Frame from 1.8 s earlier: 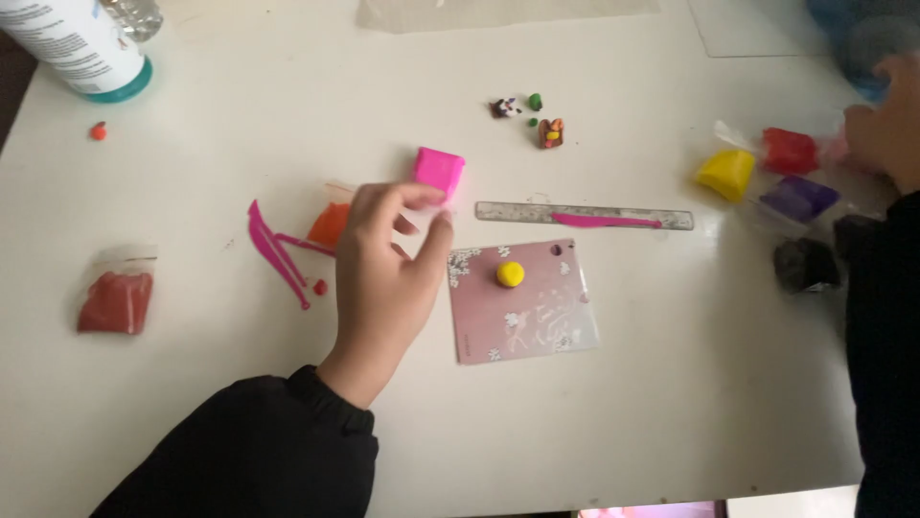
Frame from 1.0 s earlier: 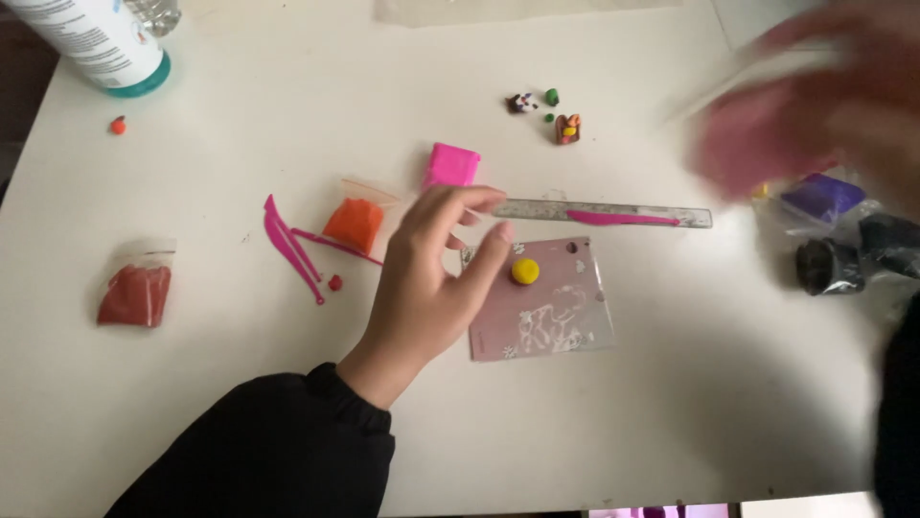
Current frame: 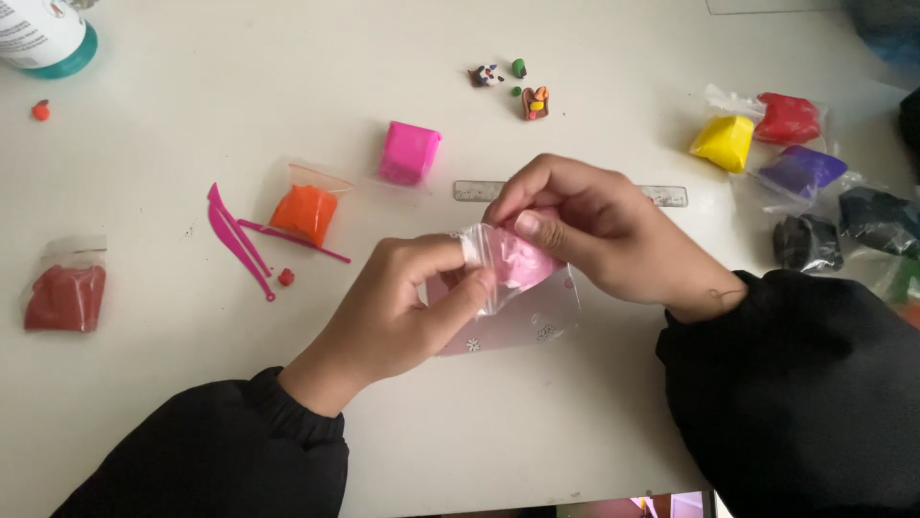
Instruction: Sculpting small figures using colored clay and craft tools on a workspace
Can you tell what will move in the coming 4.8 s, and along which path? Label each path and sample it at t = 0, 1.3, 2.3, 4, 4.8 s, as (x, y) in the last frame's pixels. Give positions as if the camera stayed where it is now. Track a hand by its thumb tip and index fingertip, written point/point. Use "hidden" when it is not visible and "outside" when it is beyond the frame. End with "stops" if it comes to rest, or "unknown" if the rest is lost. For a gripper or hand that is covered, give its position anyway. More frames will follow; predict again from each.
bag of light pink clay: (517, 256) (459, 210) (444, 203) (381, 181) (385, 181)
left hand: (489, 273)/(475, 304) (463, 244)/(465, 279) (433, 227)/(429, 261) (353, 192)/(376, 236) (358, 195)/(379, 235)
right hand: (517, 221)/(495, 220) (486, 262)/(464, 226) (491, 286)/(474, 240) (612, 479)/(620, 488) outside

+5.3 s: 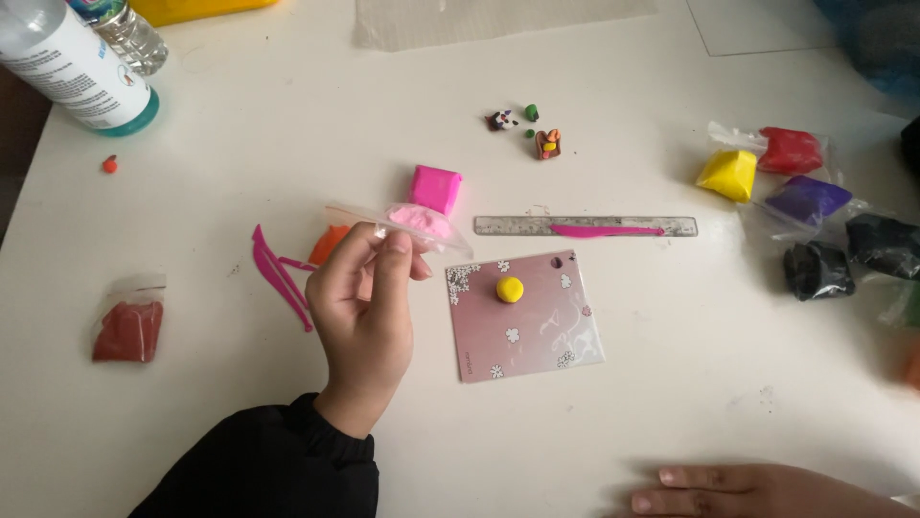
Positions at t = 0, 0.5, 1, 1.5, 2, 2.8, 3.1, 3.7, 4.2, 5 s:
bag of light pink clay: (417, 224) (417, 228) (459, 248) (476, 258) (482, 251) (499, 247) (496, 256) (484, 254) (471, 249) (477, 247)
left hand: (394, 238)/(412, 272) (397, 237)/(415, 269) (456, 254)/(466, 277) (501, 279)/(487, 308) (510, 288)/(494, 305) (488, 295)/(460, 317) (492, 305)/(467, 323) (495, 292)/(481, 306) (496, 286)/(473, 319) (499, 288)/(476, 319)
right hand: outside (632, 436)/(599, 390) (545, 266)/(519, 236) (524, 306)/(513, 283) (526, 286)/(520, 275) (522, 280)/(530, 291) (507, 314)/(516, 300) (517, 297)/(528, 295) (513, 300)/(510, 272) (524, 285)/(515, 275)

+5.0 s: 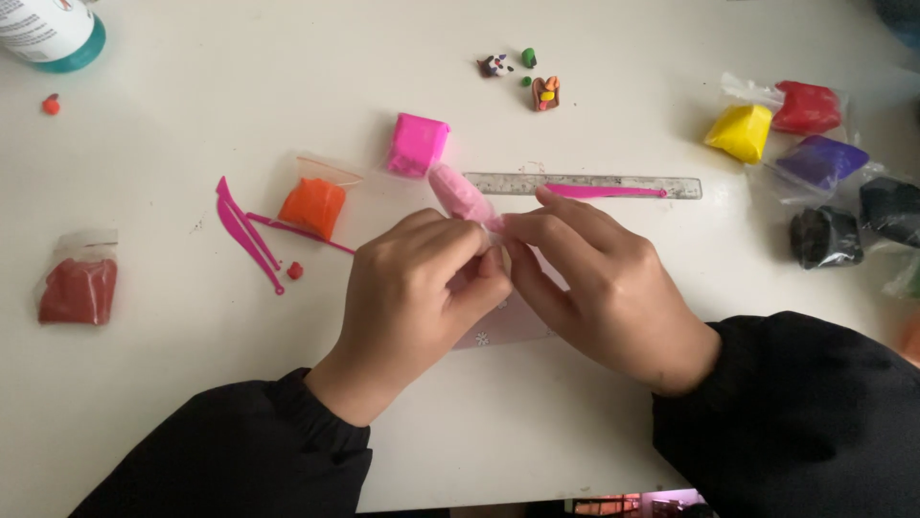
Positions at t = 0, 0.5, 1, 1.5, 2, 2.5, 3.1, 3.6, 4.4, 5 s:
bag of light pink clay: (463, 199) (472, 186) (508, 170) (497, 217) (492, 221) (480, 213) (478, 207) (286, 140) (479, 219) (489, 239)
pink plastic sculpting knife: (605, 191) (605, 191) (605, 191) (605, 191) (605, 191) (605, 191) (597, 193) (611, 167) (570, 227) (575, 219)
left hand: (486, 245)/(460, 278) (474, 231)/(454, 275) (519, 251)/(474, 174) (483, 218)/(510, 170) (491, 228)/(511, 190) (494, 238)/(484, 179) (493, 229)/(479, 169) (326, 149)/(266, 108) (488, 263)/(500, 167) (510, 270)/(511, 206)
right hand: (515, 242)/(505, 230) (494, 260)/(501, 229) (546, 211)/(546, 214) (527, 221)/(536, 222) (549, 208)/(542, 197) (616, 170)/(611, 166) (597, 196)/(601, 189) (616, 170)/(612, 166) (576, 229)/(561, 219) (599, 206)/(586, 212)

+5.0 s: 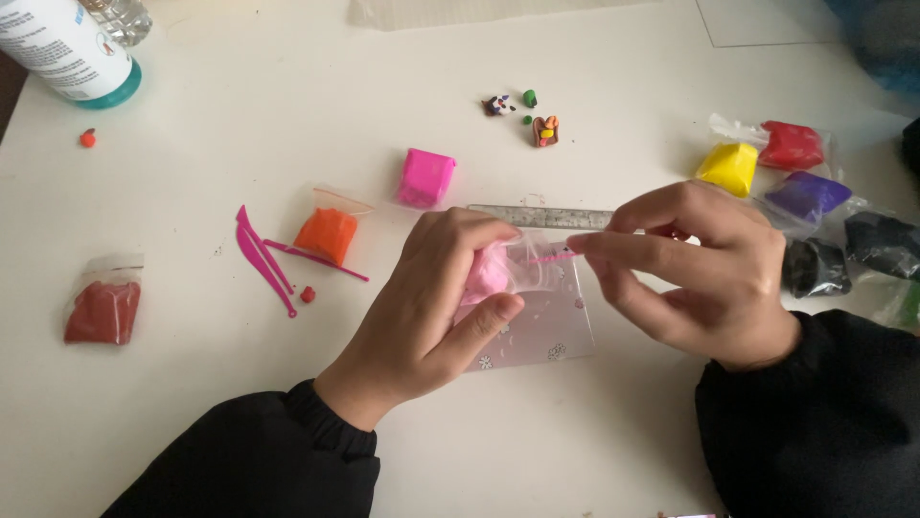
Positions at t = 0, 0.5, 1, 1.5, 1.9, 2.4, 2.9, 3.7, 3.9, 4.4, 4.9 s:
bag of light pink clay: (493, 270) (500, 269) (508, 273) (509, 271) (502, 276) (508, 276) (506, 275) (512, 281) (513, 281) (470, 227) (481, 234)
pink plastic sculpting knife: (572, 253) (545, 256) (539, 267) (534, 273) (534, 285) (549, 284) (549, 284) (549, 283) (551, 282) (581, 274) (590, 255)
small piece of light pink clay: hidden hidden hidden hidden hidden hidden hidden hidden hidden (555, 284) (558, 258)
left hand: (512, 300)/(514, 240) (485, 298)/(525, 222) (503, 287)/(533, 213) (514, 290)/(522, 218) (518, 302)/(485, 230) (525, 299)/(494, 217) (528, 297)/(497, 193) (536, 305)/(523, 216) (539, 300)/(531, 218) (488, 240)/(462, 173) (494, 247)/(485, 198)
right hand: (595, 241)/(583, 246) (561, 261)/(550, 252) (551, 268)/(551, 270) (556, 278)/(547, 292) (555, 289)/(546, 307) (567, 291)/(560, 308) (542, 284)/(551, 301) (558, 285)/(571, 304) (560, 283)/(583, 304) (558, 283)/(599, 304) (562, 257)/(613, 280)

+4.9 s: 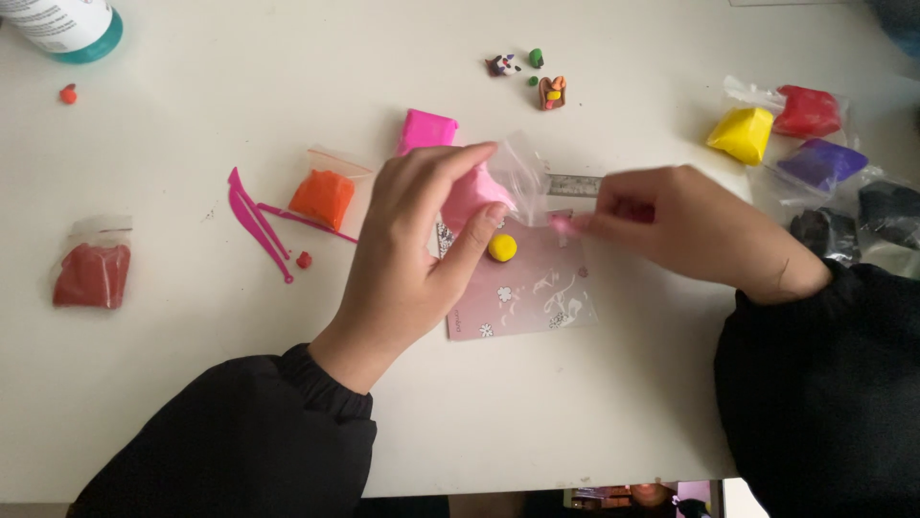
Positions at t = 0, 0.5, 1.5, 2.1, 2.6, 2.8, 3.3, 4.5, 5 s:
bag of light pink clay: (484, 193) (508, 222) (498, 239) (481, 216) (490, 231) (494, 233) (501, 238) (508, 242) (506, 245)
small piece of light pink clay: (562, 224) (558, 209) (536, 230) (526, 209) (528, 222) (523, 229) (537, 231) (556, 258) (556, 258)
left hand: (498, 207)/(490, 155) (529, 239)/(523, 183) (536, 262)/(514, 213) (506, 218)/(505, 208) (516, 235)/(514, 203) (523, 248)/(530, 186) (538, 254)/(534, 182) (518, 224)/(512, 235) (507, 219)/(505, 226)
right hand: (566, 224)/(618, 247) (568, 212)/(613, 240) (573, 240)/(563, 235) (566, 227)/(558, 219) (553, 225)/(540, 207) (549, 247)/(540, 220) (559, 221)/(557, 215) (546, 230)/(555, 236) (543, 231)/(555, 228)

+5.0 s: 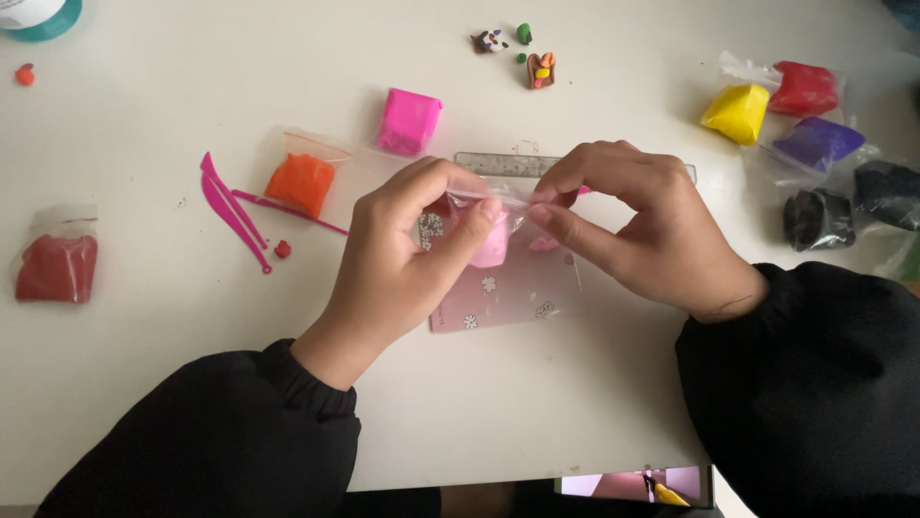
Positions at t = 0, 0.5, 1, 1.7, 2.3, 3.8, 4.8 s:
bag of light pink clay: (490, 232) (493, 243) (508, 230) (512, 229) (517, 248) (508, 220) (637, 143)
left hand: (491, 204)/(489, 211) (491, 212)/(482, 232) (494, 205)/(492, 212) (491, 203)/(493, 210) (510, 223)/(503, 228) (489, 205)/(492, 209) (551, 261)/(555, 252)
right hand: (529, 216)/(542, 212) (527, 224)/(532, 228) (535, 213)/(543, 212) (540, 214)/(538, 198) (514, 231)/(528, 221) (544, 211)/(545, 198) (679, 80)/(692, 41)

